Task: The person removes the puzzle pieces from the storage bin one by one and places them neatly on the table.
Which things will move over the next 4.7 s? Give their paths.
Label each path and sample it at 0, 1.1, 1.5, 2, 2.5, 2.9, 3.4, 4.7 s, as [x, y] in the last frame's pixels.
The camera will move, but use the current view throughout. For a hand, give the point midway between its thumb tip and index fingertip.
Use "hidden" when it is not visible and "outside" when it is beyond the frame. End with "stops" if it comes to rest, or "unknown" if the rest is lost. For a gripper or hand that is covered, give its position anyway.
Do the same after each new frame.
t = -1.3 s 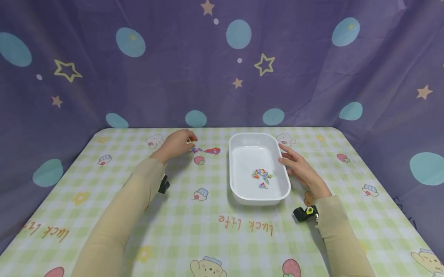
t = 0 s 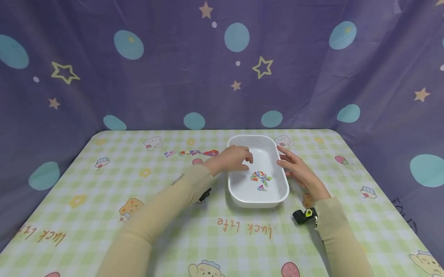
small purple and blue puzzle piece: [257, 174] [258, 173] [258, 173] [256, 171] [248, 160] [230, 151] [203, 146] [160, 152]
left hand: [245, 166] [252, 176] [253, 176] [252, 174] [244, 162] [227, 152] [199, 146] [157, 152]

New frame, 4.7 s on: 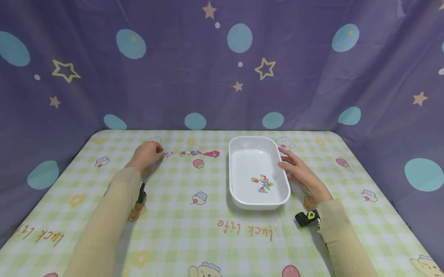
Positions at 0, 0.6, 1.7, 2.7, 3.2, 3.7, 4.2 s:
left hand: [158, 152] [156, 154] [192, 145] [247, 165] [253, 180] [249, 182] [249, 182]

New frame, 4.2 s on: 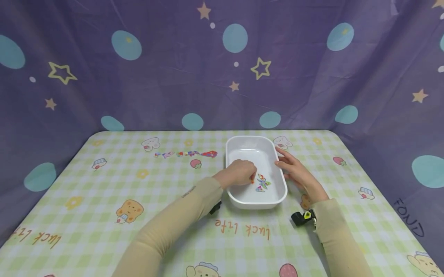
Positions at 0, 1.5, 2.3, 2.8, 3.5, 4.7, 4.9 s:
small orange puzzle piece: [253, 180] [241, 156] [217, 156] [212, 159] stops
left hand: [246, 181] [235, 156] [211, 157] [207, 161] [206, 160] [238, 161] [246, 166]

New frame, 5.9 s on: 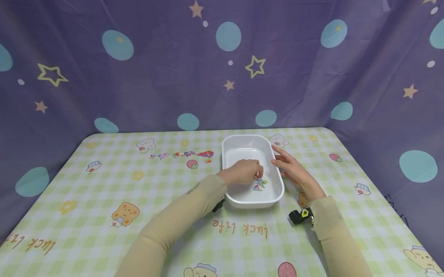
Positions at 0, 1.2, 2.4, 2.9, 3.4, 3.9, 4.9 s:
orange and white puzzle piece: [258, 177] [254, 174] [214, 150] [196, 157] [195, 161] [195, 161] hidden
left hand: [252, 179] [247, 174] [208, 150] [189, 155] [187, 160] [188, 160] [215, 152]

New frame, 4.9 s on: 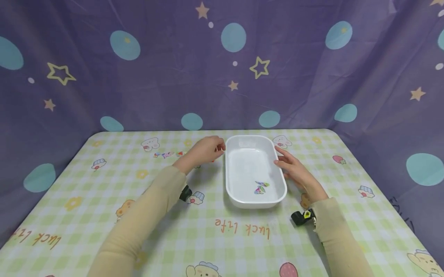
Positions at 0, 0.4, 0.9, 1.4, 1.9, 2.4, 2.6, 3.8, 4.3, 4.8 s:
green and blue puzzle piece: [262, 184] [262, 184] [262, 184] [264, 184] [264, 185] [264, 185] [264, 183] [230, 154] [206, 156] [189, 161]
left hand: [219, 152] [238, 159] [254, 174] [256, 182] [256, 182] [254, 183] [254, 181] [221, 154] [197, 156] [180, 160]

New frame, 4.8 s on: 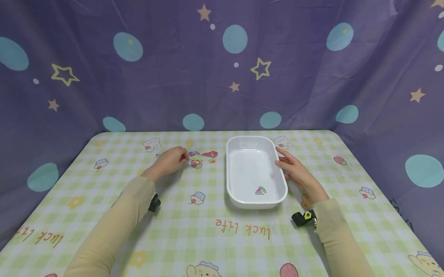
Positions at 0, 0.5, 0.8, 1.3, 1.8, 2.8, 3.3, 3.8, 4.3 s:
left hand: [182, 160] [177, 162] [176, 161] [176, 160] [188, 155] [235, 160] [251, 177] [260, 187] [258, 188]

